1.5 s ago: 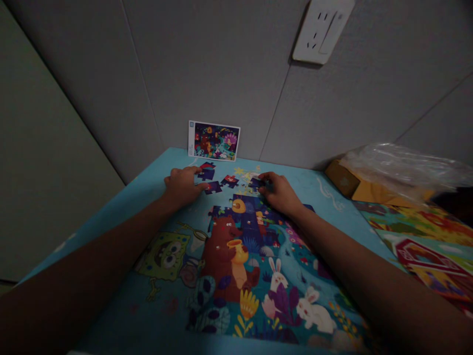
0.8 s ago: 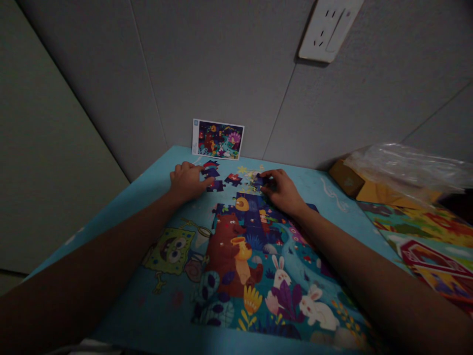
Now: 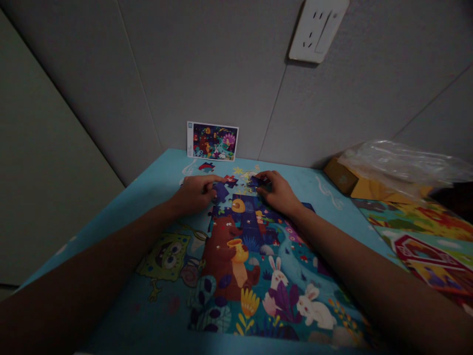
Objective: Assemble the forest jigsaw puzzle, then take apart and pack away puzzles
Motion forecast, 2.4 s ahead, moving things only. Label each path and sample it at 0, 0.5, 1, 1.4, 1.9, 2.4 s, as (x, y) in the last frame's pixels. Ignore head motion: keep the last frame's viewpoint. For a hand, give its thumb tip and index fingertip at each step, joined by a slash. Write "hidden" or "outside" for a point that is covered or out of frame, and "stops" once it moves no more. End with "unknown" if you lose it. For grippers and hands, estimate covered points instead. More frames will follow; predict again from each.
dark blue corner puzzle piece: (220, 191) (223, 195) (224, 194) (212, 187) hidden hidden
dark blue edge puzzle piece: (256, 182) (255, 183) (255, 183) (256, 181) (239, 181) (223, 192)
left hand: (216, 192)/(224, 184) (223, 199)/(223, 190) (221, 194)/(223, 189) (205, 181)/(209, 180) (221, 184)/(223, 174) (216, 191)/(224, 184)
right hand: (258, 189)/(256, 178) (258, 189)/(255, 179) (258, 189)/(255, 179) (259, 189)/(256, 176) (245, 189)/(245, 180) (246, 188)/(242, 187)

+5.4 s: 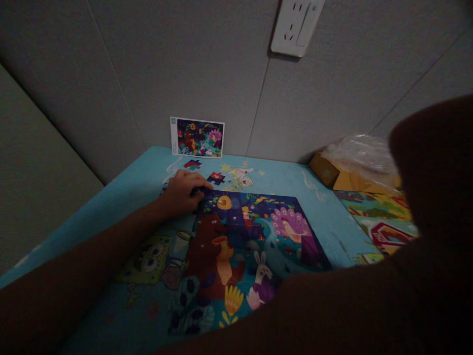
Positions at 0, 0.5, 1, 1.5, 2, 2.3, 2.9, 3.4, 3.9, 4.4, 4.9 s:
dark blue corner puzzle piece: hidden hidden hidden hidden (192, 186) (191, 184) (215, 194) (218, 196) (200, 181) (199, 191) (195, 191)

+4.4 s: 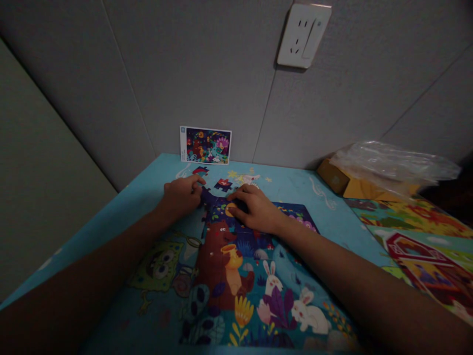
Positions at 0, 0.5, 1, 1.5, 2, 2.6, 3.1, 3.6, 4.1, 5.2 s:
dark blue corner puzzle piece: (208, 197) (205, 197) (208, 199) (204, 201) (203, 202) (202, 201) stops
left hand: (198, 187)/(204, 185) (206, 202)/(216, 190) (198, 190)/(205, 184) (202, 206)/(213, 196) (197, 206)/(206, 203) (192, 201)/(214, 195) (185, 188)/(195, 190) (195, 188)/(190, 184) (193, 191)/(173, 187) (217, 198)/(221, 194)
right hand: (230, 208)/(227, 201) (231, 208)/(228, 201) (231, 208)/(228, 202) (231, 208)/(228, 201) (230, 208)/(228, 202) (231, 208)/(228, 201) (231, 208)/(228, 202) (231, 208)/(227, 201) (231, 208)/(228, 201) (227, 211)/(228, 210)

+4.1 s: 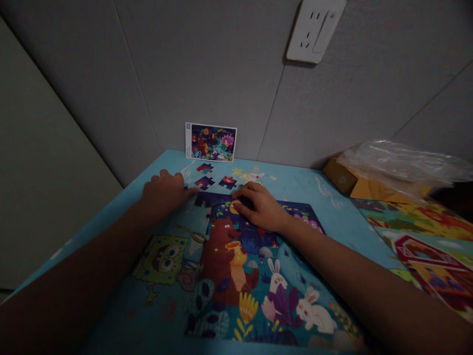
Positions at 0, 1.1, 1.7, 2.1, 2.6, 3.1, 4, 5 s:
left hand: (198, 188)/(178, 183) (222, 195)/(226, 191) (214, 199)/(213, 201) (209, 203)/(204, 209) (205, 204)/(214, 199) (209, 217)/(204, 206) (188, 175)/(188, 170) (208, 186)/(196, 181)
right hand: (235, 205)/(232, 198) (232, 208)/(233, 207) stops

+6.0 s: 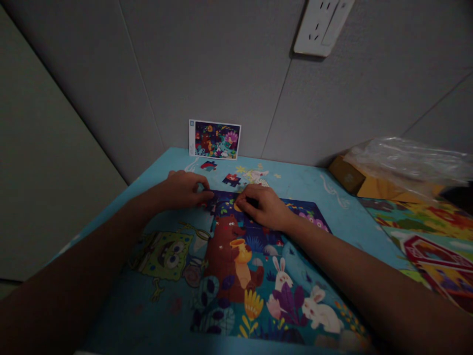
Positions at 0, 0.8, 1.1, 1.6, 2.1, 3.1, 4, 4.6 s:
puzzle piece with red animal face: (232, 179) (232, 179) (232, 179) (232, 179) (232, 179) (232, 179) (232, 179) (242, 183)
left hand: (210, 195)/(206, 193) (207, 219)/(210, 205) (206, 222)/(208, 206) (204, 223)/(208, 207) (204, 221)/(208, 210) (195, 186)/(186, 179) (227, 198)/(232, 187) (230, 204)/(237, 193)
right hand: (240, 202)/(239, 208) (240, 202)/(240, 207) (240, 202)/(240, 207) (240, 202)/(240, 208) (240, 202)/(239, 207) (240, 202)/(240, 208) (244, 192)/(242, 183) (248, 193)/(245, 178)

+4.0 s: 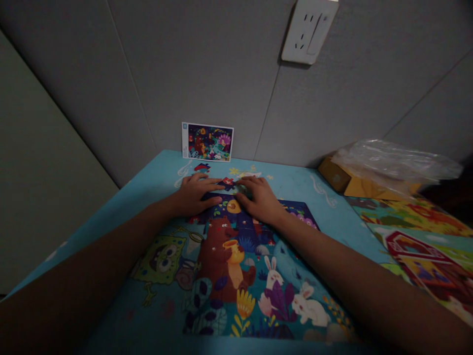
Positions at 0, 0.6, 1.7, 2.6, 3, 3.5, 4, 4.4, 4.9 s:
dark blue corner puzzle piece: (203, 197) (203, 197) (203, 197) (203, 197) (203, 197) (203, 197) (220, 189) stops
dark blue edge puzzle piece: (216, 198) (216, 198) (216, 198) (216, 198) (216, 198) (216, 198) (233, 190) stops
puzzle piece with red animal face: (228, 182) (235, 185) (189, 228) (192, 231) (193, 230) (194, 229) (196, 228) (203, 224) (205, 217)
partly assembled forest jigsaw puzzle: (263, 260) (263, 260) (263, 260) (263, 260) (263, 260) (263, 260) (275, 247) stops
left hand: (220, 200)/(225, 189) (223, 206)/(230, 195) (197, 230)/(192, 226) (197, 235)/(196, 225) (199, 244)/(204, 229) (201, 243)/(204, 241) (194, 251)/(199, 229) (200, 239)/(203, 227) (204, 233)/(209, 219)
right hand: (237, 194)/(235, 185) (241, 194)/(237, 180) (233, 201)/(227, 197) (231, 208)/(225, 210) (204, 352)/(196, 322) (203, 325)/(194, 302) (214, 291)/(203, 265) (213, 297)/(209, 277) (217, 305)/(213, 285)

